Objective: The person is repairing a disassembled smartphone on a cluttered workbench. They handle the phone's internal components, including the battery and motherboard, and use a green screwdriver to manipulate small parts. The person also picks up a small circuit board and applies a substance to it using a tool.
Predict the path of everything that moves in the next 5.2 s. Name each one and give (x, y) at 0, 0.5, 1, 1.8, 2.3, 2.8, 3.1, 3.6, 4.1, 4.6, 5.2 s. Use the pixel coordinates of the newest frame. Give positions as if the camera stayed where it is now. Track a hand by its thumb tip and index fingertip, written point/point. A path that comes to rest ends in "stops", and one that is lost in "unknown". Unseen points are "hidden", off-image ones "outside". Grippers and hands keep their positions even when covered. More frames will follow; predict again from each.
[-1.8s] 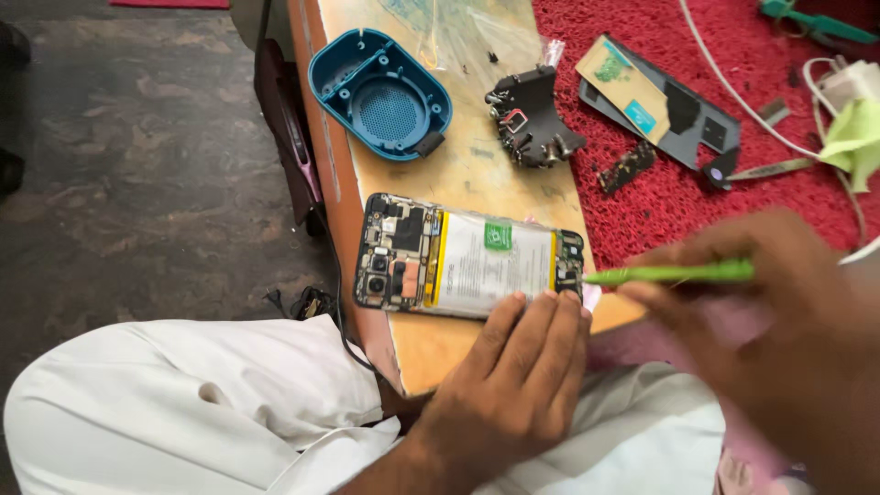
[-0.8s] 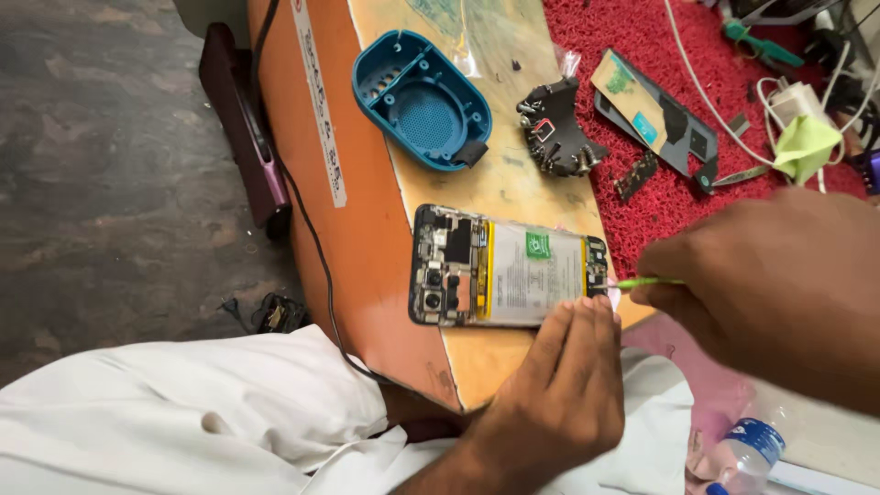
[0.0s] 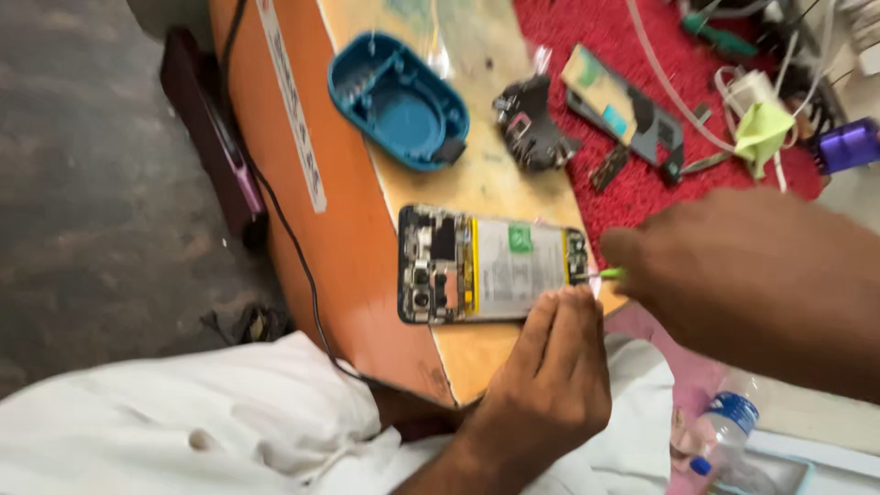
opened smartphone with exposed battery: (494, 267) (489, 268) (487, 264) (519, 280) (563, 289) (616, 269) (624, 255) (586, 241) (553, 234) (523, 235) (535, 229)
green screwdriver: (613, 274) (597, 276) (600, 278) (701, 272) (660, 326) (656, 295) (684, 302) (679, 236) (598, 194) (569, 187) (591, 170)
left hand: (578, 341)/(578, 296) (579, 342)/(575, 293) (577, 329)/(568, 284) (593, 382)/(598, 326) (539, 342)/(563, 252) (596, 294)/(579, 253) (620, 266)/(587, 245) (538, 272)/(551, 220) (493, 242)/(507, 209) (483, 237)/(484, 211) (475, 218)/(470, 201)
right hand: (659, 306)/(665, 283) (667, 294)/(627, 255) (655, 301)/(607, 254) (680, 300)/(671, 278) (650, 343)/(649, 304) (654, 329)/(642, 310) (661, 315)/(656, 289) (632, 262)/(641, 228) (576, 224)/(560, 214) (562, 219)/(545, 209) (587, 189)/(557, 169)

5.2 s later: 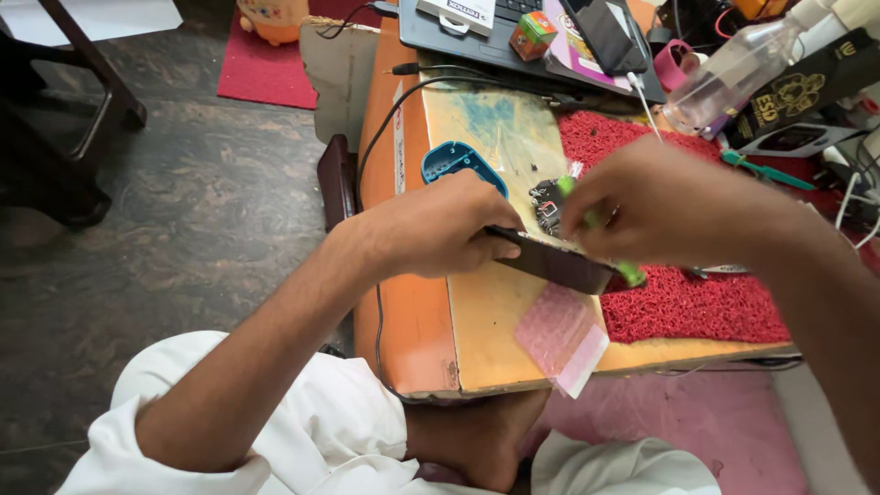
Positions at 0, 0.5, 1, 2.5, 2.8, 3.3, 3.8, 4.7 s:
opened smartphone with exposed battery: (545, 260) (566, 256) (572, 255) (571, 331) (575, 317) stops
green screwdriver: (595, 227) (642, 343) (611, 350) (762, 346) (792, 339) (691, 279) (772, 305) (873, 362)
tan packet with teal label: (640, 198) (640, 198) (640, 198) (640, 198) (640, 198) (623, 208) (648, 218) (731, 324)
left hand: (507, 253)/(506, 243) (517, 249)/(516, 237) (522, 244)/(522, 226) (500, 366)/(533, 324) (589, 311)/(615, 271) (597, 220)/(623, 200) (620, 229)/(654, 203) (689, 338)/(749, 286)
right hand: (592, 239)/(572, 226) (635, 385)/(617, 360) (576, 397)/(585, 352) (756, 333)/(752, 310) (790, 296)/(779, 273) (731, 249)/(732, 226) (748, 306)/(844, 285) (831, 350)/outside

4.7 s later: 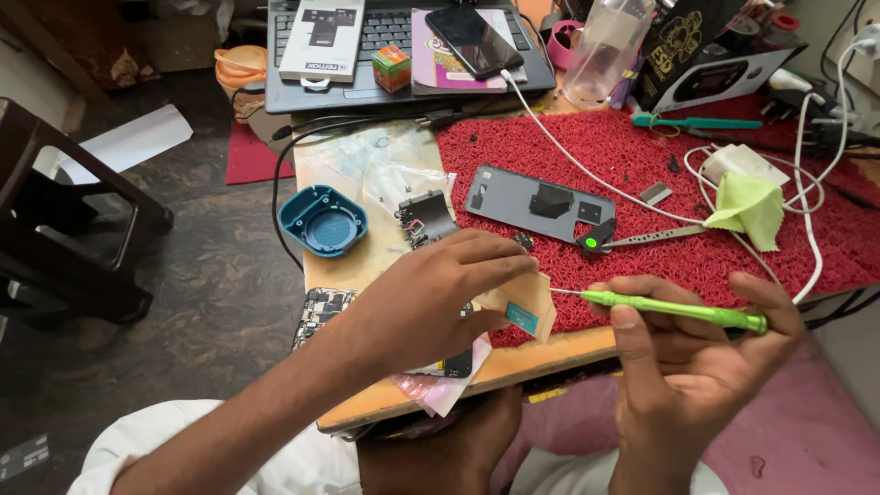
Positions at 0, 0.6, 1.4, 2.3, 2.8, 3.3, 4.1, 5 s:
green screwdriver: (663, 308) (670, 309) (620, 287) (606, 278) (609, 286) (625, 283) (630, 279) (576, 278)
tan packet with teal label: (520, 301) (517, 299) (526, 300) (544, 298) (521, 307) (519, 303) (516, 299) (499, 294)
left hand: (496, 323)/(534, 259) (493, 322)/(525, 259) (499, 323)/(543, 236) (518, 325)/(561, 242) (498, 329)/(531, 256) (494, 324)/(528, 254) (494, 314)/(519, 268) (472, 286)/(471, 280)
right hand: (624, 305)/(729, 289) (625, 301)/(732, 292) (595, 292)/(665, 273) (603, 286)/(645, 262) (587, 295)/(650, 263) (605, 291)/(664, 262) (622, 282)/(676, 260) (567, 283)/(614, 256)

